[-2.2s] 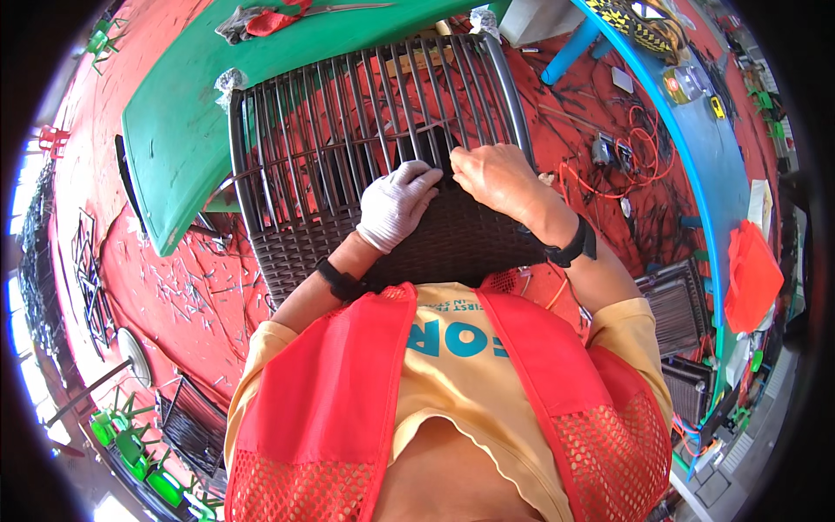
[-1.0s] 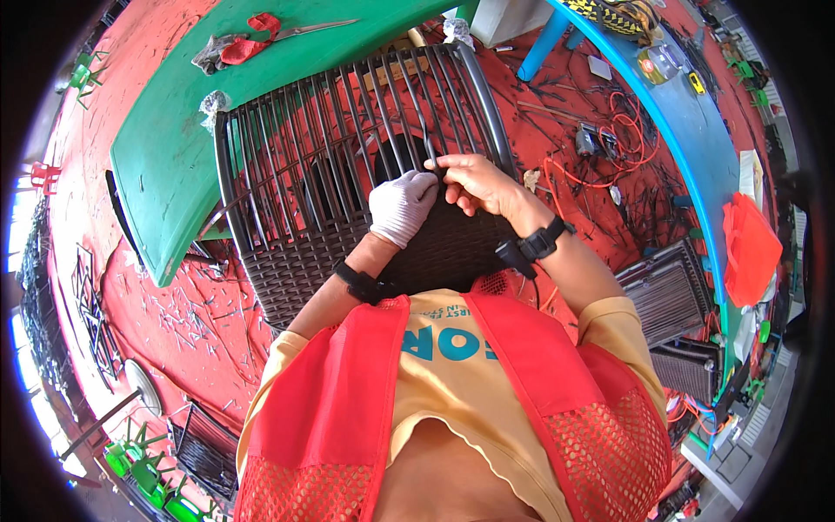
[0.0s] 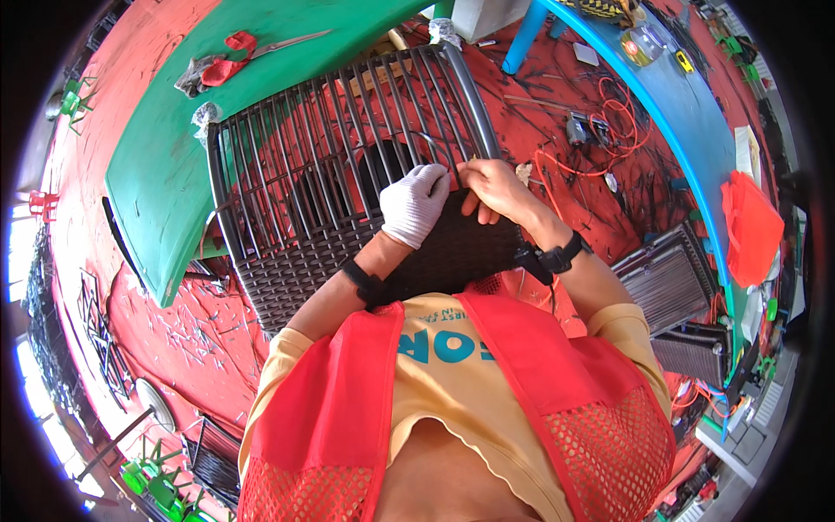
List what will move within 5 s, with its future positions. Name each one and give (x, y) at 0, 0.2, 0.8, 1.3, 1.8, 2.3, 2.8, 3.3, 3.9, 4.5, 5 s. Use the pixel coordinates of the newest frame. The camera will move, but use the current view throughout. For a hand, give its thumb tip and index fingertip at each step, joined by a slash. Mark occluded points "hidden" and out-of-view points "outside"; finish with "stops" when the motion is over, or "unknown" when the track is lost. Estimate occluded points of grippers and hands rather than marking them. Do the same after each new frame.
dark metal chair panel, partly woven with rattan: (359, 183) (359, 181) (358, 185) (307, 212) (304, 211) (309, 209) stops
long dark brown rattan strip: (450, 167) (455, 166) (448, 168) (379, 186) (407, 154) (411, 163) (416, 163) stops
left hand: (444, 177)/(441, 172) (448, 172)/(442, 172) (449, 186)/(444, 179) (382, 204)/(376, 203) (401, 197)/(401, 180) (398, 170)/(396, 162) (412, 175)/(409, 176) (410, 167)/(406, 160) (408, 164)/(404, 164) (415, 160)/(411, 163) (412, 175)/(414, 164)
right hand: (464, 175)/(458, 178) (463, 165)/(460, 169) (459, 172)/(461, 173) (400, 203)/(406, 190) (428, 175)/(435, 168) (424, 168)/(430, 170) (425, 169)/(431, 162) (426, 166)/(434, 160) (424, 166)/(436, 157) (423, 164)/(433, 161) (421, 168)/(430, 165)

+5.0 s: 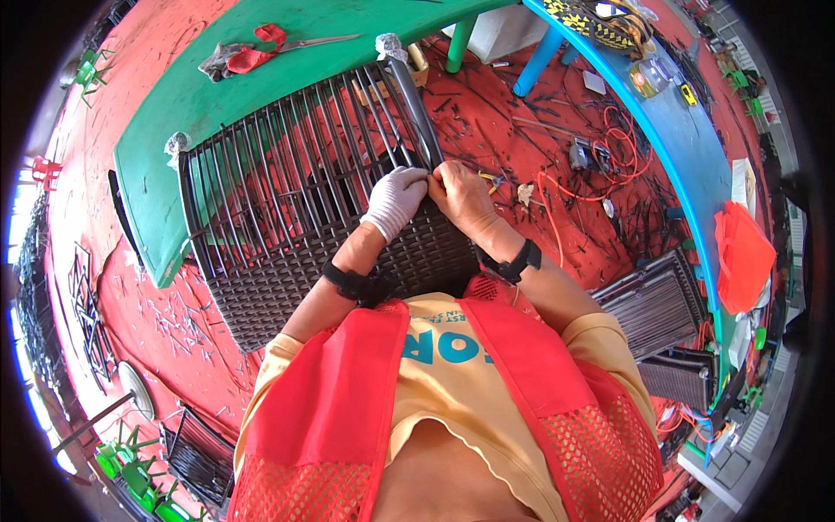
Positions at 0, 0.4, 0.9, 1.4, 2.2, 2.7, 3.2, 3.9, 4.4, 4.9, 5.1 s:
dark metal chair panel, partly woven with rattan: (321, 206) (321, 204) (332, 197) (335, 195) (336, 193) (335, 195) (340, 193) (341, 192) (351, 194) stops
long dark brown rattan strip: (431, 175) (433, 179) (437, 186) (443, 187) (446, 198) (455, 196) (462, 197) (497, 198) (568, 230) (506, 190) (445, 195)
left hand: (422, 183)/(424, 173) (432, 185)/(434, 191) (429, 197)/(437, 196) (432, 197)/(440, 198) (436, 201)/(429, 205) (433, 201)/(443, 199) (418, 189)/(425, 178) (419, 240)/(426, 211) stops
right hand: (431, 178)/(441, 176) (438, 179)/(436, 180) (441, 189)/(442, 185) (450, 191)/(448, 186) (451, 192)/(455, 196) (467, 190)/(471, 181) (488, 186)/(476, 187) (571, 187)/(573, 204) (717, 275)/(716, 277) (549, 171)/(550, 158) (451, 193)/(465, 193)

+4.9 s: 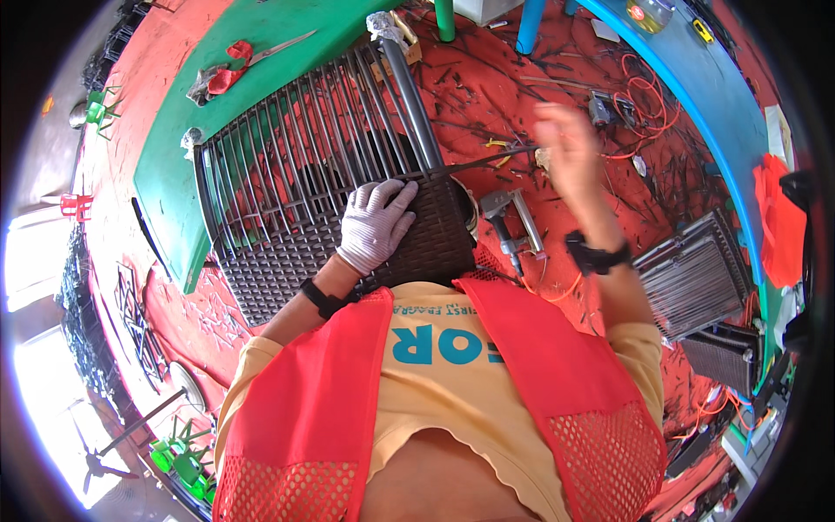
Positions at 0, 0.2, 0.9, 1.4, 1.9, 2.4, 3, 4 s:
dark metal chair panel, partly woven with rattan: (330, 185) (329, 186) (329, 182) (326, 184) (323, 181) (327, 181) (321, 189) (316, 202)
long dark brown rattan strip: (496, 157) (433, 171) (584, 216) (418, 179) (551, 187) (470, 169) (580, 196) (457, 168)
left hand: (409, 216)/(414, 186) (408, 217)/(413, 186) (408, 219)/(412, 188) (406, 220)/(411, 188) (407, 218)/(412, 190) (405, 218)/(410, 188) (408, 219)/(412, 189) (303, 225)/(278, 206)
right hand: (542, 129)/(542, 113) (436, 169)/(453, 166) (778, 247)/(781, 251) (424, 180)/(439, 168) (749, 190)/(757, 191) (505, 145)/(501, 121) (744, 243)/(749, 243) (461, 165)/(491, 170)

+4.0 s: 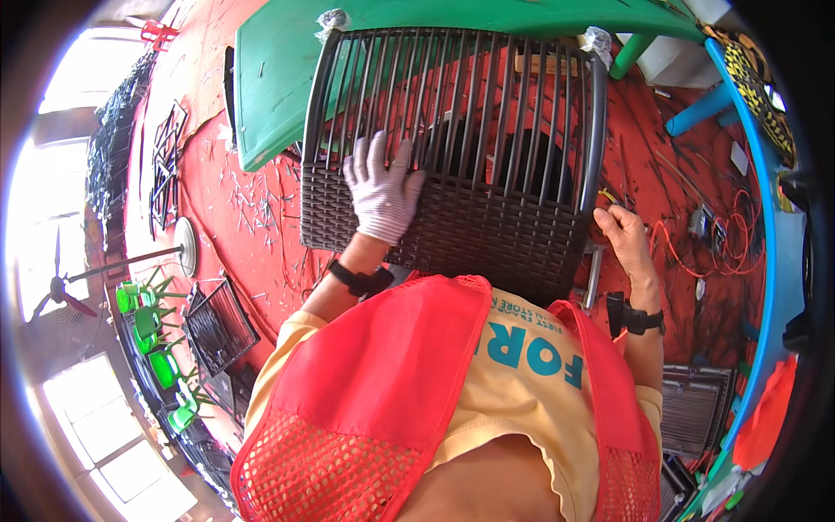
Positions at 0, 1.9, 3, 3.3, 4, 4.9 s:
dark metal chair panel, partly woven with rattan: (450, 159) (655, 379) (533, 197) (524, 176) (520, 171) (516, 185)
long dark brown rattan strip: (591, 213) (593, 379) (520, 212) (524, 185) (533, 201) (703, 242)
left hand: (422, 172)/(408, 140) (606, 146)/(641, 62) (493, 153)/(530, 138) (479, 168)/(502, 167) (514, 160)/(531, 153) (584, 194)/(571, 197)
right hand: (596, 212)/(614, 233) (595, 360)/(622, 387) (521, 210)/(536, 219) (533, 183)/(538, 188) (552, 204)/(560, 219) (809, 283)/(797, 274)

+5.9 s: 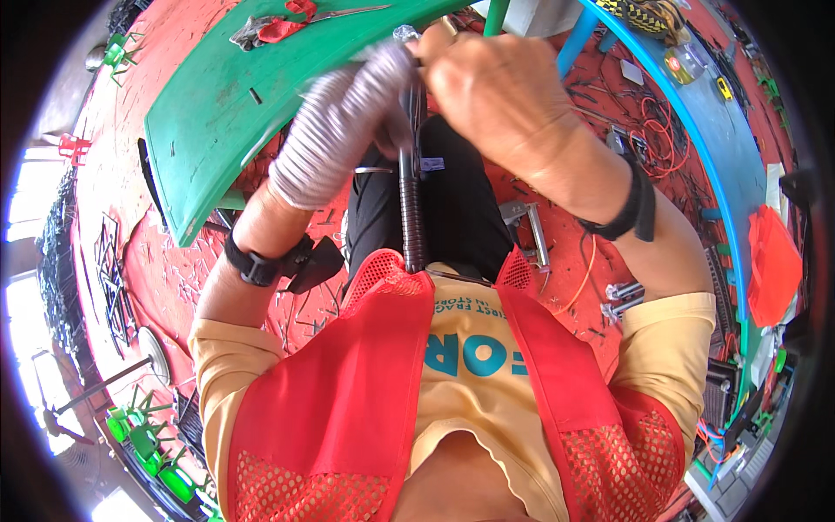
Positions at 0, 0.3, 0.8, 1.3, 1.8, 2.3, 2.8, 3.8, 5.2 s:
long dark brown rattan strip: (417, 63) (386, 7) (427, 52) (415, 91) (368, 123) (465, 107) (329, 66) (490, 285) (487, 261)
large scissors with red-wrapped handles: (309, 20) (309, 20) (309, 20) (309, 20) (309, 20) (309, 20) (309, 20) (309, 20) (362, 154)
left hand: (400, 67)/(421, 62) (115, 64)/(132, 54) (372, 46)/(394, 84) (401, 104)/(402, 115) (92, 227)/(93, 234) (466, 134)/(456, 118) (54, 173)/(78, 158) (284, 90)/(286, 86) (335, 175)/(358, 154)
right hand: (422, 54)/(448, 54) (570, 66)/(570, 57) (456, 20)/(475, 28) (420, 61)/(440, 69) (649, 130)/(656, 137) (474, 82)/(492, 91) (604, 138)/(617, 149) (518, 153)/(503, 153) (488, 197)/(477, 199)

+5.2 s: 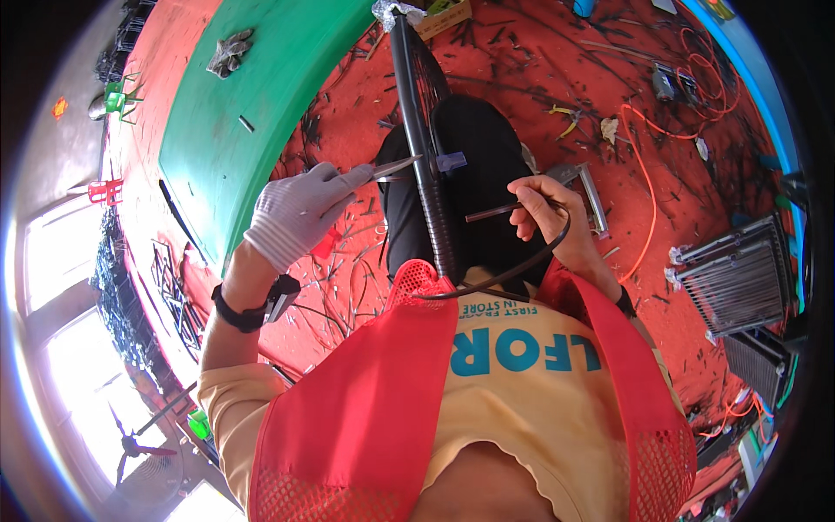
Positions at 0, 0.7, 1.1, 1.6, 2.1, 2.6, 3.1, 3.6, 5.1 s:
long dark brown rattan strip: (528, 264) (532, 265) (533, 266) (501, 249) (491, 243) (474, 237) (463, 233) (431, 226) (501, 224)
large scissors with red-wrapped handles: (359, 180) (385, 185) (397, 183) (388, 186) (405, 181) (405, 180) (407, 178) (284, 162) (222, 151)
left hand: (343, 198)/(363, 168) (363, 192)/(383, 174) (374, 191)/(394, 173) (369, 195)/(396, 175) (383, 189)/(403, 173) (386, 187)/(404, 172) (382, 189)/(402, 173) (284, 149)/(305, 122) (423, 159)/(424, 154)
right hand: (522, 188)/(511, 189) (529, 187)/(518, 186) (528, 186)/(517, 185) (499, 173)/(492, 168) (495, 178)/(494, 175) (469, 161)/(469, 171) (456, 169)/(451, 176) (442, 171)/(446, 181) (480, 169)/(485, 173)

